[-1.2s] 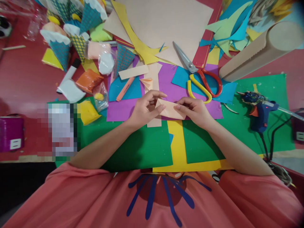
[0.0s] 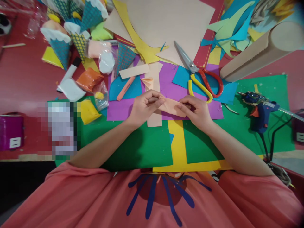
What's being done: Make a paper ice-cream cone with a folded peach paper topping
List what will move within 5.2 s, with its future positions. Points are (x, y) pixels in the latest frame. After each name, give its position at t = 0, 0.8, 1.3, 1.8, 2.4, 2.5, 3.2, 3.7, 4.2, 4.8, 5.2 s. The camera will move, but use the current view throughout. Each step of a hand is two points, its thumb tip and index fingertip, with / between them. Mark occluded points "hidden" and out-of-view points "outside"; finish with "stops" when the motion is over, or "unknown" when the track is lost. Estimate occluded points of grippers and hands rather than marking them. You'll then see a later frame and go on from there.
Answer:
creased peach paper rectangle: (171, 107) (172, 112) (172, 106) (172, 106) (170, 117) (169, 115) (173, 102) (172, 103) (172, 109) (169, 114) (170, 113)
left hand: (167, 99)/(162, 99) (171, 107)/(171, 104) (166, 101)/(166, 97) (165, 101)/(166, 97) (170, 110)/(171, 102) (170, 108)/(169, 100) (168, 102)/(162, 108) (168, 101)/(161, 108) (167, 106)/(161, 112) (169, 107)/(158, 113) (168, 105)/(156, 112)
right hand: (176, 104)/(179, 109) (174, 107)/(177, 111) (176, 102)/(180, 107) (177, 101)/(181, 107) (171, 115)/(176, 120) (172, 114)/(177, 120) (175, 106)/(178, 112) (173, 108)/(177, 113) (178, 103)/(182, 107) (174, 108)/(181, 111) (174, 109)/(180, 112)

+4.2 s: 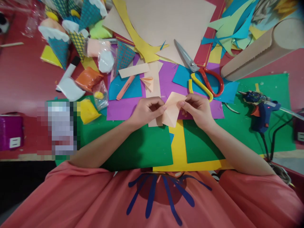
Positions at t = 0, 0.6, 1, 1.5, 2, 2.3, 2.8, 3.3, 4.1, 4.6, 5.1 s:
creased peach paper rectangle: (172, 108) (170, 113) (170, 113) (168, 117) (168, 117) (168, 118) (167, 118) (167, 114) (177, 107) (171, 115) (174, 114)
left hand: (167, 105)/(161, 112) (169, 106)/(158, 112) (168, 104)/(156, 111) (168, 106)/(158, 113) (166, 104)/(158, 111) (168, 106)/(171, 102) (167, 105)/(170, 104) (165, 105)/(160, 111) (163, 104)/(160, 110) (163, 104)/(160, 110) (166, 102)/(161, 103)
right hand: (178, 103)/(182, 106) (174, 108)/(181, 111) (174, 108)/(181, 111) (174, 107)/(178, 112) (173, 109)/(177, 112) (172, 109)/(176, 112) (171, 111)/(175, 112) (175, 108)/(180, 111) (184, 96)/(186, 103) (175, 110)/(175, 112) (177, 108)/(179, 111)

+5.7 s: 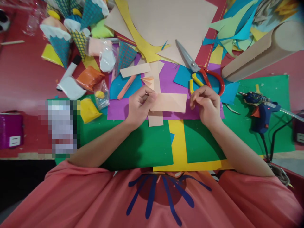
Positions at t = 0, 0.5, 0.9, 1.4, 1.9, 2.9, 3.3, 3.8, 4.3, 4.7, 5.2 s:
creased peach paper rectangle: (169, 103) (177, 95) (178, 95) (185, 107) (183, 111) (171, 105) (167, 98) (170, 97) (176, 93) stops
left hand: (158, 91)/(153, 100) (169, 104)/(169, 90) (169, 105)/(170, 87) (173, 117)/(179, 98) (174, 125)/(178, 106) (171, 106)/(166, 107) (167, 99)/(164, 101) (161, 97)/(163, 86) (163, 103)/(166, 96) (165, 106)/(163, 100) (166, 103)/(162, 105)
right hand: (192, 96)/(193, 101) (180, 104)/(177, 98) (186, 100)/(181, 105) (182, 106)/(183, 107) (174, 112)/(183, 114) (176, 105)/(175, 102) (184, 99)/(182, 86) (182, 103)/(177, 101) (184, 101)/(184, 99) (184, 102)/(183, 101) (184, 100)/(187, 106)

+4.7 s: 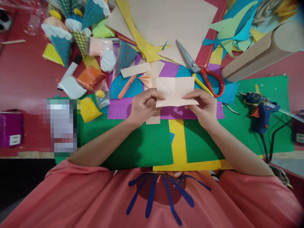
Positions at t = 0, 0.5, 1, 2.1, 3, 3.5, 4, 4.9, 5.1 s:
creased peach paper rectangle: (176, 92) (177, 94) (172, 102) (172, 111) (173, 112) (173, 113) (173, 112) (172, 114) (171, 114)
left hand: (165, 106)/(163, 100) (166, 102)/(162, 104) (167, 102)/(166, 94) (171, 106)/(172, 99) (172, 107)/(169, 91) (172, 109)/(173, 101) (171, 106)/(172, 104) (172, 110)/(174, 107) (172, 110)/(173, 106)
right hand: (184, 102)/(183, 100) (184, 99)/(187, 106) (177, 108)/(184, 97) (173, 109)/(178, 110) (174, 108)/(177, 110) (174, 109)/(175, 111) (175, 107)/(177, 109) (174, 110)/(175, 112) (174, 110)/(175, 112)

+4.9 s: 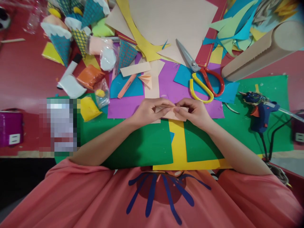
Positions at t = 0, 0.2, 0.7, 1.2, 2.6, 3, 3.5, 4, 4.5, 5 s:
creased peach paper rectangle: (172, 113) (171, 113) (173, 117) (172, 105) (174, 104) (173, 106) (172, 107) (170, 109) (174, 105) (175, 101)
left hand: (172, 109)/(174, 106) (172, 109)/(173, 105) (173, 113)/(174, 105) (175, 112)/(170, 87) (168, 103)/(166, 89) (169, 103)/(167, 89) (167, 100)/(165, 89) (165, 98)/(164, 92) (163, 93)/(162, 93) (172, 103)/(162, 108)
right hand: (174, 109)/(175, 111) (174, 109)/(175, 111) (172, 112)/(174, 114) (176, 107)/(180, 110) (176, 107)/(184, 110) (174, 110)/(183, 111) (175, 110)/(183, 112) (174, 112)/(181, 114) (176, 108)/(183, 110) (177, 105)/(184, 108)

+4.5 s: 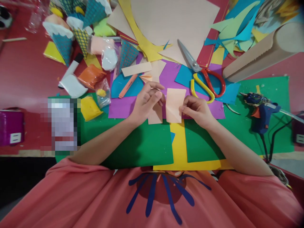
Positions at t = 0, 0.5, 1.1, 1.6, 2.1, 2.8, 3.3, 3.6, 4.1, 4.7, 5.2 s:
creased peach paper rectangle: (175, 105) (176, 101) (178, 100) (179, 98) (181, 96) (183, 94) (183, 92) (186, 95) (188, 96) (188, 95) (183, 100)
left hand: (164, 93)/(163, 93) (173, 104)/(163, 108) (171, 104)/(163, 108) (170, 104)/(163, 109) (170, 105)/(164, 110) (170, 106)/(165, 110) (171, 103)/(164, 107) (174, 106)/(166, 109) (173, 109)/(164, 111) (177, 117)/(176, 95) (168, 100)/(167, 105)
right hand: (177, 108)/(184, 110) (178, 105)/(185, 108) (180, 103)/(186, 106) (182, 101)/(187, 105) (183, 99)/(188, 103) (186, 96)/(191, 101) (190, 93)/(189, 101) (184, 101)/(182, 104) (182, 99)/(186, 105) (184, 99)/(184, 108) (174, 111)/(176, 112)

